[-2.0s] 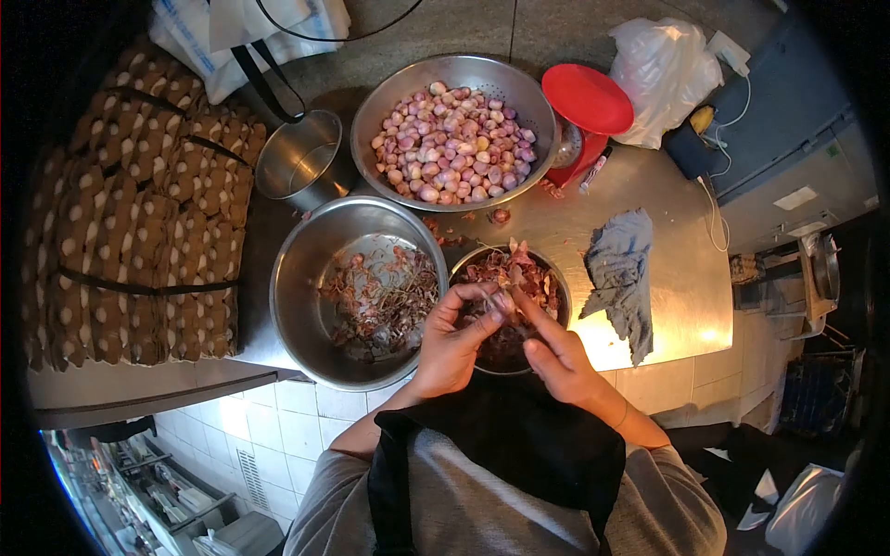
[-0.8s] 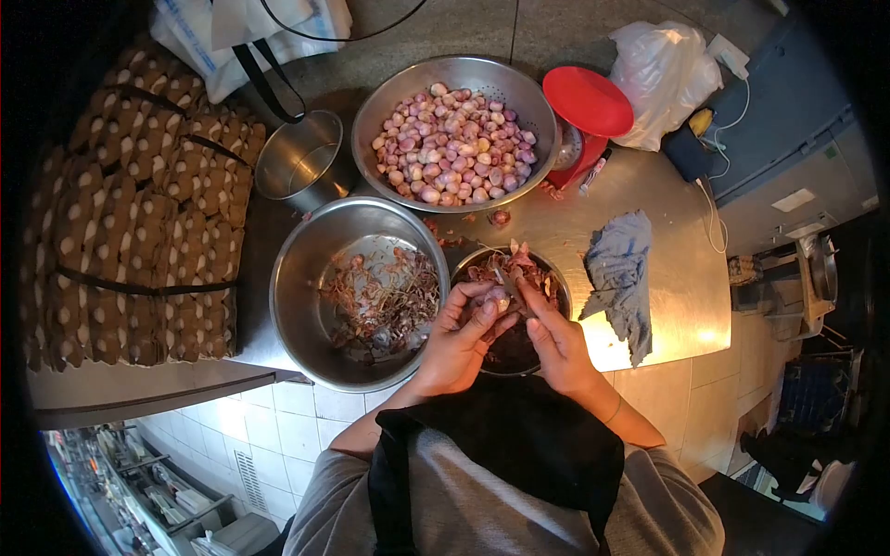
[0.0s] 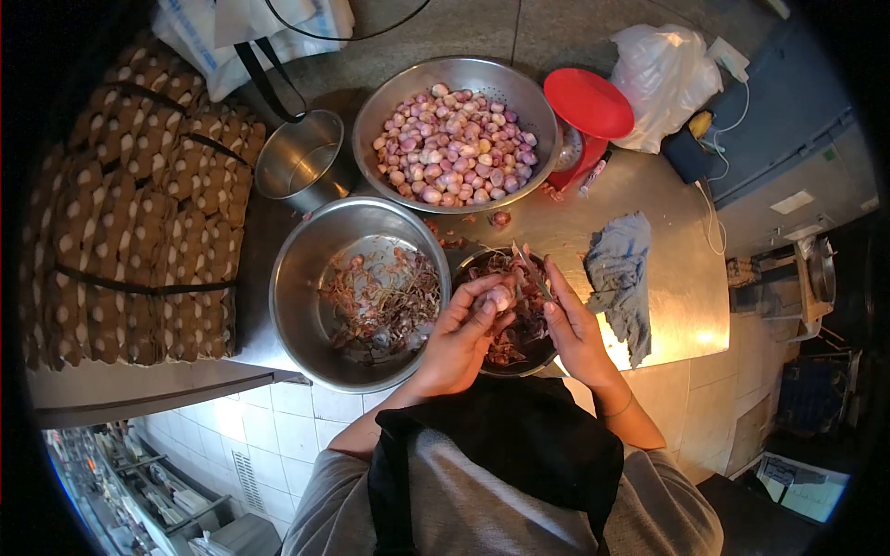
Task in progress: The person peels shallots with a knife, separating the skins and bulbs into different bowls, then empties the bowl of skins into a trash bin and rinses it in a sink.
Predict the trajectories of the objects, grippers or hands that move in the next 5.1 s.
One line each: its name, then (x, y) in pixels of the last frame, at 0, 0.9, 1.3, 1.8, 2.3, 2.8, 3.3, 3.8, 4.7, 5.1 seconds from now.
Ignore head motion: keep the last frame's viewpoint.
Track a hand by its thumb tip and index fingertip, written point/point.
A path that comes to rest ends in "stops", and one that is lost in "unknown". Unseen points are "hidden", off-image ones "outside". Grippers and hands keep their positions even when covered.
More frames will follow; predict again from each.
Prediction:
paring knife with orange handle: (540, 282) (515, 297) (549, 294) (551, 293) (567, 290) (604, 306) (586, 310) stops
steel pot: (509, 313) (509, 313) (509, 313) (509, 313) (509, 313) (509, 313) (509, 313) (534, 326) (324, 258) (372, 273)
pile of shallot skins: (516, 299) (516, 299) (516, 299) (516, 299) (516, 299) (516, 299) (516, 299) (533, 319) (335, 359) (311, 344)
left hand: (491, 302)/(498, 278) (495, 310)/(494, 287) (448, 180)/(451, 157) (396, 310)/(394, 295) (341, 288)/(343, 270) (283, 311)/(279, 312) (446, 369)/(438, 365) (506, 369)/(500, 360) (254, 250)/(294, 241) (267, 205)/(327, 200)
right hand: (548, 306)/(543, 273) (537, 324)/(529, 291) (547, 320)/(540, 287) (546, 314)/(542, 284) (554, 309)/(554, 277) (600, 319)/(616, 273) (597, 314)/(600, 296) (594, 342)/(611, 343) (377, 353)/(372, 354) (446, 342)/(463, 373)

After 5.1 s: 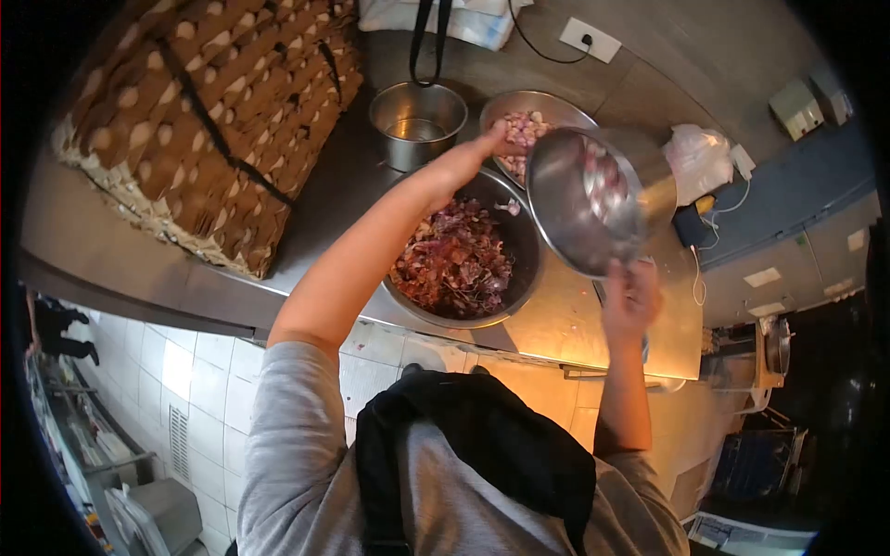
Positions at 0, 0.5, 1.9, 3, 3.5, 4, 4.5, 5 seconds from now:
large steel mixing bowl: (460, 247) (447, 245) (384, 473) (658, 471) (687, 472) (703, 467) (701, 491) (688, 514)
steel pot: (588, 203) (576, 316) (519, 302) (519, 302) (519, 302) hidden hidden hidden
pile of shallot skins: (451, 260) (466, 256) (400, 477) (684, 487) (707, 478) (722, 465) (715, 489) hidden
small scrap of shallot peel: (560, 229) (560, 229) (550, 253) hidden hidden hidden hidden hidden
left hand: (504, 126)/(519, 151) (382, 231)/(381, 220) (412, 522)/(402, 519) (644, 481)/(648, 470) (691, 465)/(694, 462) (718, 450)/(717, 449) (726, 422)/(723, 419) (718, 404)/(715, 401)
right hand: (616, 260)/(621, 283) (615, 338)/(620, 345) (551, 281)/(546, 271) (656, 527)/(663, 517) (681, 506)/(680, 504) (701, 476)/(701, 476) (704, 490)/(703, 492) (698, 508)/(695, 512)

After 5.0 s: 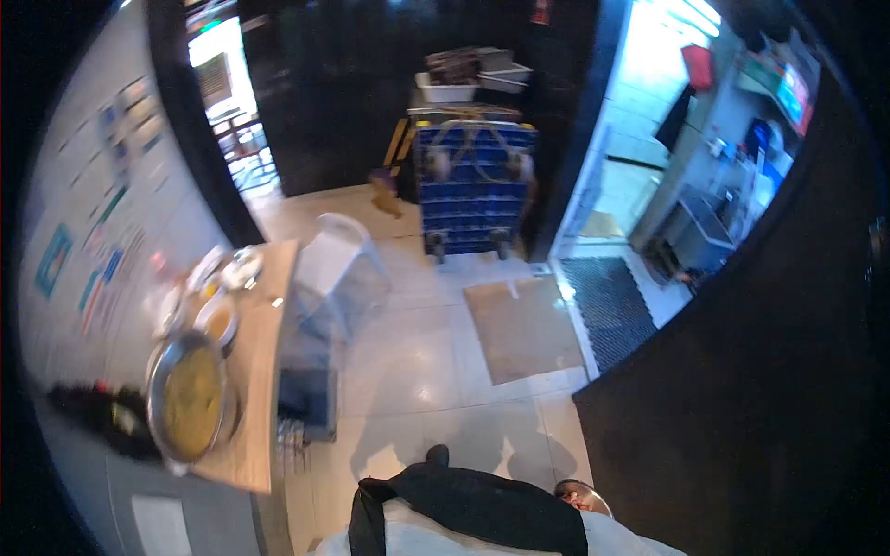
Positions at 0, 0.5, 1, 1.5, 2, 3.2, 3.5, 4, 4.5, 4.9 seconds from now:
large steel mixing bowl: (583, 502) hidden hidden hidden (643, 277) (670, 246) (685, 248) (716, 259) (744, 277) (761, 289)
pile of shallot skins: hidden hidden hidden hidden hidden (621, 280) (640, 278) (678, 277) (711, 286) (730, 299)
trash bin with clear liner: hidden hidden hidden hidden (698, 392) (698, 392) (698, 392) (698, 392) (729, 394) (730, 392)
left hand: (336, 519)/(333, 520) (475, 247)/(472, 245) (444, 306)/(440, 310) (593, 166)/(593, 164) (624, 196)/(623, 195) (733, 274)/(737, 283) (749, 315)/(753, 324) (761, 341)/(761, 352) (756, 365)/(752, 370) (756, 362)/(753, 367)
right hand: (571, 494)/(580, 489) (576, 380)/(584, 378) (588, 270)/(594, 269) (603, 241)/(610, 243) (643, 267)/(648, 276) (677, 245)/(669, 244) (694, 250)/(688, 249) (723, 260)/(718, 258) (753, 277)/(749, 276) (770, 285)/(766, 284)

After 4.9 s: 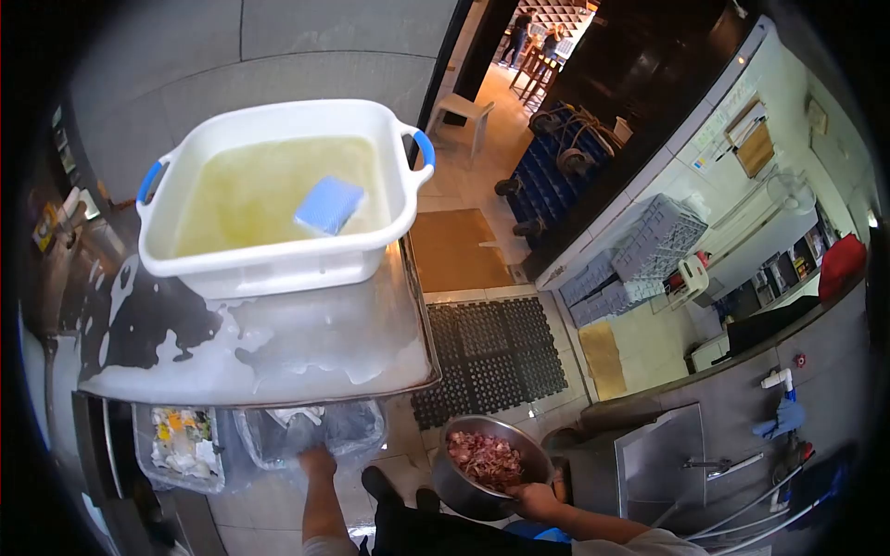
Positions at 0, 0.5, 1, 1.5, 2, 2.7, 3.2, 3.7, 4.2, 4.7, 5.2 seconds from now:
large steel mixing bowl: (491, 466) (481, 508) (352, 555) (331, 508) (360, 497) (389, 475) (569, 503) (567, 542) (512, 554) outside (612, 543)
pile of shallot skins: (485, 460) (468, 487) (354, 505) (300, 441) (316, 453) stops
trash bin with clear liner: (309, 432) (321, 455) stops
left hand: (329, 458)/(322, 451) (370, 531)/(355, 520) (309, 540)/(322, 534) (282, 535)/(298, 537) (316, 529)/(310, 520) (327, 495)/(339, 496) (389, 497)/(381, 483) (420, 438)/(430, 423) (416, 429)/(432, 422) (433, 435)/(447, 427) (623, 493)/(600, 502)
right hand: (504, 508)/(507, 497) (520, 550)/(515, 543) outside/(383, 554) (360, 454)/(356, 465) (406, 445)/(396, 454) (443, 444)/(435, 453) (565, 502)/(574, 507) (584, 532)/(588, 543) outside outside (623, 553)/outside

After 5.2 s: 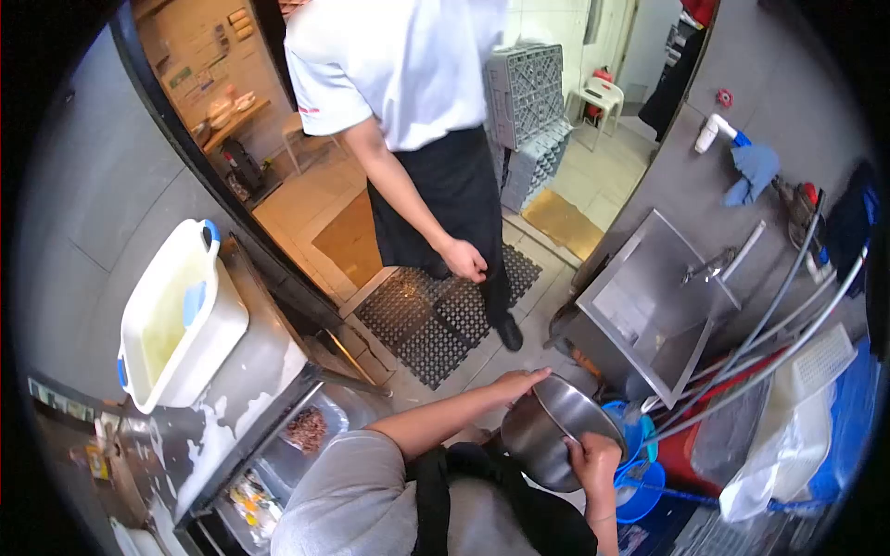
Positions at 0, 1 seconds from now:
large steel mixing bowl: (559, 432) (673, 291)
left hand: (546, 370)/(539, 387) (647, 281)/(645, 276)
right hand: (569, 443)/(585, 451) (692, 318)/(694, 315)

